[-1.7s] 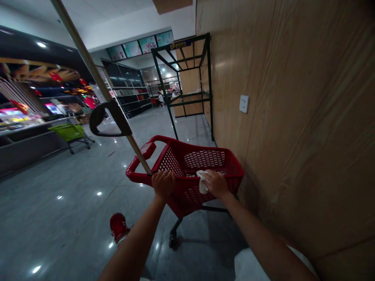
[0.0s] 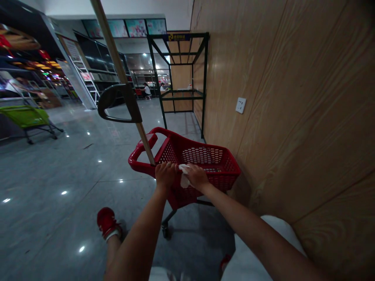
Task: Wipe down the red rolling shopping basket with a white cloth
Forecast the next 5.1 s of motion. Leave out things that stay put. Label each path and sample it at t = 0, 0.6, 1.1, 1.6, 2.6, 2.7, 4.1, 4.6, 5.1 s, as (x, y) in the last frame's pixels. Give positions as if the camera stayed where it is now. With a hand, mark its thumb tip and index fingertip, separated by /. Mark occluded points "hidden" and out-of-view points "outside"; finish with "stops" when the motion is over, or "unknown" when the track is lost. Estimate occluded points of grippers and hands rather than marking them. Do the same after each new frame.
red rolling shopping basket: (186, 167) (185, 168) (184, 172) (182, 178) (163, 179) (164, 181) (174, 175) stops
white cloth: (185, 175) (188, 179) (201, 183) (218, 188) (184, 222) (193, 227) (201, 203) (192, 208) (181, 214)
left hand: (176, 165)/(175, 170) (176, 167)/(176, 172) (172, 169)/(171, 174) (169, 174)/(167, 177) (172, 196)/(173, 199) (170, 196)/(172, 200) (173, 202)/(176, 192) stops
right hand: (184, 173)/(181, 166) (189, 177)/(187, 169) (201, 182)/(198, 175) (218, 187)/(212, 179) (189, 216)/(179, 208) (192, 223)/(182, 219) (201, 201)/(195, 194) (193, 205)/(188, 201) (182, 212)/(179, 205)

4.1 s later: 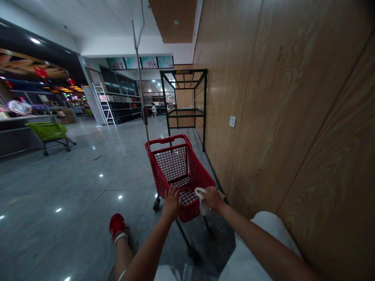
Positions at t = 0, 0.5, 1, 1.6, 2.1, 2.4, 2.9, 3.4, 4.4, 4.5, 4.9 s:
white cloth: (202, 201) (195, 204) (185, 209) (198, 202) (207, 197) (205, 196) (188, 206) (202, 201) (200, 206) (208, 200) (197, 208)
right hand: (202, 198)/(197, 193) (195, 202)/(191, 198) (186, 207)/(183, 201) (192, 206)/(189, 200) (208, 196)/(206, 190) (205, 197)/(202, 192) (186, 207)/(182, 199) (198, 204)/(193, 194) (194, 205)/(191, 201) (203, 200)/(199, 197) (188, 208)/(187, 202)

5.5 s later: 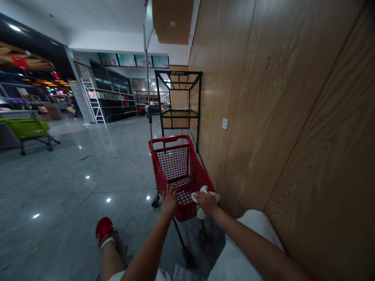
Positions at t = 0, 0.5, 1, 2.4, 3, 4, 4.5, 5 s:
red rolling shopping basket: (179, 176) (179, 176) (179, 176) (181, 171) (181, 172) (179, 166) (182, 166) (184, 166)
white cloth: (202, 201) (208, 197) (191, 208) (203, 194) (199, 193) (188, 168) (181, 181) (186, 179)
left hand: (176, 198)/(179, 190) (176, 197)/(180, 190) (175, 198)/(179, 190) (176, 189)/(179, 182) (190, 196)/(185, 199) (173, 186)/(171, 188) (170, 188)/(169, 192) (174, 189)/(172, 192)
right hand: (196, 200)/(191, 197) (207, 197)/(200, 192) (193, 206)/(186, 199) (205, 193)/(199, 189) (201, 194)/(194, 195) (186, 169)/(184, 168) (181, 180)/(178, 178) (185, 181)/(183, 175)

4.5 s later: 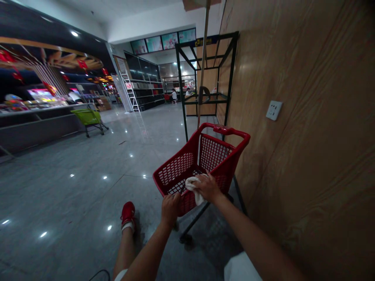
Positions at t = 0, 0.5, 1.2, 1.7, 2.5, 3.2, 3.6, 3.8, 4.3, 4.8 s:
red rolling shopping basket: (198, 168) (200, 169) (199, 182) (197, 193) (196, 200) (195, 200) (194, 200) (190, 200) (182, 199) (173, 202)
white cloth: (195, 189) (201, 187) (235, 177) (228, 195) (229, 211) (237, 209) (275, 199) (260, 207) (234, 191) (223, 192)
left hand: (180, 196)/(179, 200) (185, 198)/(183, 200) (171, 205)/(172, 203) (198, 210)/(201, 193) (187, 216)/(194, 200) (190, 218)/(195, 202) (191, 215)/(196, 197) (178, 203)/(185, 188) (204, 193)/(199, 174) (197, 212)/(192, 190)
right hand: (194, 188)/(191, 184) (200, 190)/(198, 181) (238, 176)/(233, 171) (229, 195)/(217, 185) (226, 208)/(214, 199) (236, 209)/(222, 199) (277, 195)/(260, 185) (259, 203)/(244, 192) (236, 192)/(221, 183) (221, 191)/(212, 181)

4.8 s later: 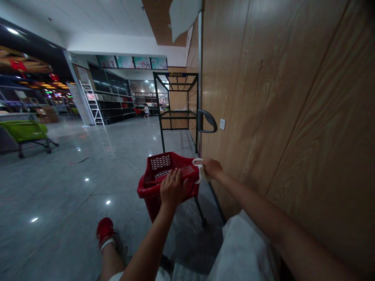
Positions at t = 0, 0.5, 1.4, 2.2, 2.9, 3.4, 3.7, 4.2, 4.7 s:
red rolling shopping basket: (170, 180) (172, 181) (163, 176) (168, 183) (176, 186) (177, 186) (175, 187) (167, 179) (166, 178)
white cloth: (199, 169) (207, 167) (176, 192) (180, 186) (189, 190) (186, 195) (188, 196) (192, 197) (193, 210)
left hand: (186, 179)/(181, 170) (185, 177)/(184, 170) (167, 164)/(165, 167) (158, 191)/(160, 185) (154, 191)/(155, 186) (184, 190)/(182, 182) (179, 190)/(175, 186) (190, 191)/(188, 181) (187, 198)/(188, 194)
right hand: (198, 168)/(192, 165) (208, 166)/(201, 163) (174, 185)/(165, 180) (178, 181)/(173, 178) (186, 185)/(183, 181) (183, 191)/(179, 186) unknown

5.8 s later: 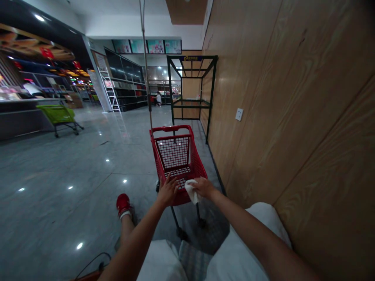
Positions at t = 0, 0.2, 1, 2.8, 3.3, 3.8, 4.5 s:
left hand: (178, 185)/(180, 181) (183, 190)/(182, 181) (185, 192)/(182, 181) stops
right hand: (194, 189)/(188, 184) (191, 189)/(188, 183) (186, 191)/(184, 187) unknown

